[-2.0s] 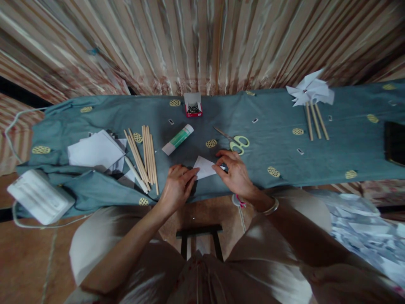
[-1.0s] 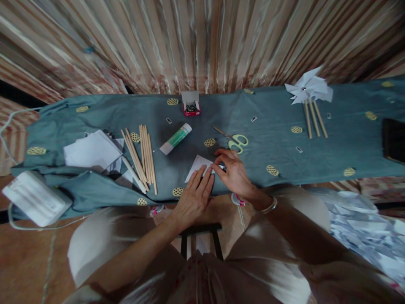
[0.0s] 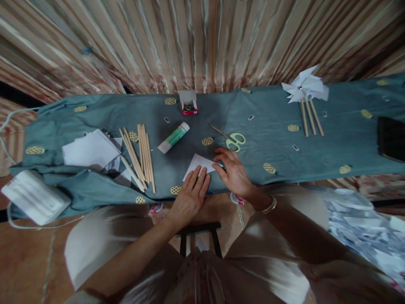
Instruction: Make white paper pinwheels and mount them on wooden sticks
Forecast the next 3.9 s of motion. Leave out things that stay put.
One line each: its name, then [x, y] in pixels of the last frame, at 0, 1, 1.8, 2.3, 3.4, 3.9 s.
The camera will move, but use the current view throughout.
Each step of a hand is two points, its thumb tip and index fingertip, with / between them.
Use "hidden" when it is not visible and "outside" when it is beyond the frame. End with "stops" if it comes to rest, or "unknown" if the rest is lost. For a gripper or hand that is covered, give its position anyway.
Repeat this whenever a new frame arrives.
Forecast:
white paper square: [198, 164] [200, 167] [200, 168] [201, 157] [187, 153] [195, 156]
left hand: [202, 191]/[210, 177] [188, 203]/[196, 186] [182, 190]/[178, 168] [199, 160]/[197, 167] [184, 157]/[179, 166] [193, 160]/[191, 169]
right hand: [214, 164]/[212, 163] [220, 165]/[215, 159] [218, 166]/[215, 166] [218, 155]/[214, 156] [231, 145]/[230, 137] [218, 156]/[205, 150]

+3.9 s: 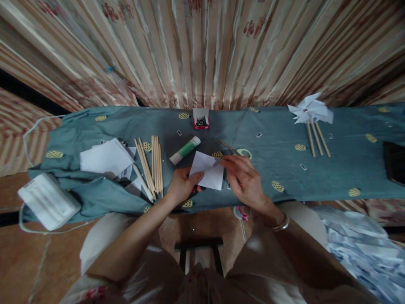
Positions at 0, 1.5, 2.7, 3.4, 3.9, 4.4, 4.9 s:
white paper square: [207, 170] [202, 162] [204, 167] [210, 158] [184, 147] [187, 148] [187, 149]
scissors with light green handles: [235, 152] [227, 150] [227, 152] [235, 149] [217, 175] [213, 180] [212, 180]
left hand: [205, 173]/[201, 182] [201, 166]/[196, 172] [202, 171]/[197, 173] [205, 168]/[203, 175] [180, 151]/[180, 152] [183, 153]/[184, 153] [183, 152]/[184, 152]
right hand: [230, 171]/[217, 164] [235, 159]/[233, 153] [218, 161]/[219, 153] [224, 154]/[227, 149] [215, 182]/[209, 179] [209, 192]/[207, 187] [208, 193]/[207, 188]

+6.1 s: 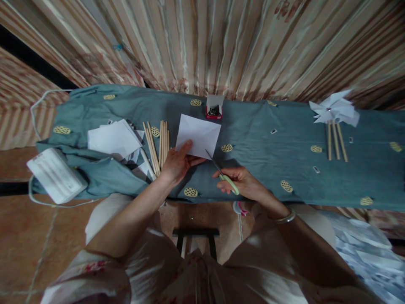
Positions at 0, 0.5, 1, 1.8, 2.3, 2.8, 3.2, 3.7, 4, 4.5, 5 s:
white paper square: [198, 137] [200, 140] [202, 140] [203, 142] [203, 142] [203, 142] [202, 141] [198, 136] [216, 156] [219, 161] [220, 162]
scissors with light green handles: [220, 172] [221, 172] [221, 172] [221, 172] [221, 172] [221, 172] [222, 172] [240, 160] [255, 146] [244, 146] [248, 143]
left hand: [193, 141]/[194, 142] [196, 144]/[195, 144] [196, 146]/[197, 146] [200, 145]/[199, 149] [201, 146]/[200, 148] [201, 146]/[200, 147] [198, 143]/[198, 145] [193, 140]/[193, 139] [209, 154]/[206, 157] [218, 164]/[215, 164] [219, 168]/[216, 170]
right hand: [214, 186]/[214, 180] [214, 186]/[214, 180] [214, 185]/[214, 180] [214, 185]/[215, 180] [214, 184]/[215, 181] [213, 184]/[215, 180] [216, 185]/[216, 181] [236, 169]/[230, 167] [246, 151]/[241, 148] [225, 155]/[233, 148] [229, 151]/[236, 144]

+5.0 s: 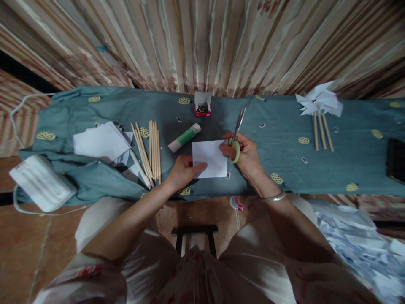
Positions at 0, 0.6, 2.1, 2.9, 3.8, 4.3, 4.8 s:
white paper square: [209, 159] [226, 140] [187, 134] [187, 135] [186, 135] [190, 138] [192, 139]
scissors with light green handles: [235, 139] [256, 128] [211, 168] stops
left hand: [209, 166]/[207, 167] [205, 158]/[204, 160] [180, 137]/[185, 138] [179, 138]/[185, 140] [180, 139]/[184, 139] [184, 141]/[187, 142] [186, 142]/[189, 144]
right hand: [217, 148]/[224, 140] [237, 134]/[243, 130] [206, 179]/[206, 177] [204, 181]/[206, 178] stops

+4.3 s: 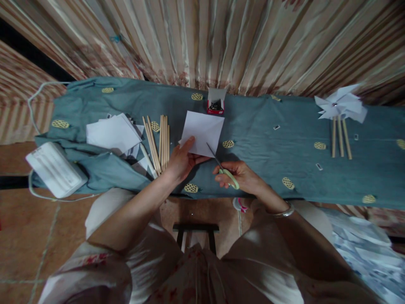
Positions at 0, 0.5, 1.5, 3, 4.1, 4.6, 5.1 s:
white paper square: [202, 134] [204, 136] [204, 137] [201, 135] [214, 146] [212, 149] [214, 139]
scissors with light green handles: [221, 166] [221, 167] [222, 167] [222, 167] [255, 140] [248, 144] [245, 144]
left hand: [195, 137]/[199, 138] [198, 139]/[200, 141] [199, 139]/[201, 141] [195, 137]/[198, 137] [207, 145]/[206, 148] [205, 143]/[204, 146] [206, 141]/[212, 143]
right hand: [213, 178]/[216, 179] [213, 178]/[216, 178] [213, 177]/[216, 178] [213, 178]/[216, 179] [236, 146]/[241, 141] [231, 152]/[235, 147] [228, 149]/[234, 146]

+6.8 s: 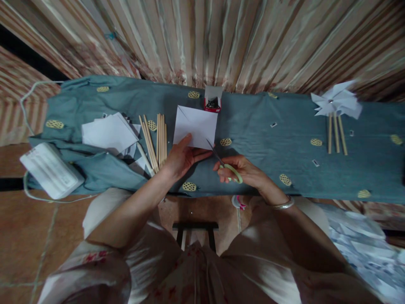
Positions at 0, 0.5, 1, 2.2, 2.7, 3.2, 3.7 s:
white paper square: [196, 128] [196, 129] [195, 128] [199, 133] stops
left hand: [192, 135]/[203, 134] [192, 136]/[203, 135] [192, 136]/[202, 134] [197, 140]/[205, 138] stops

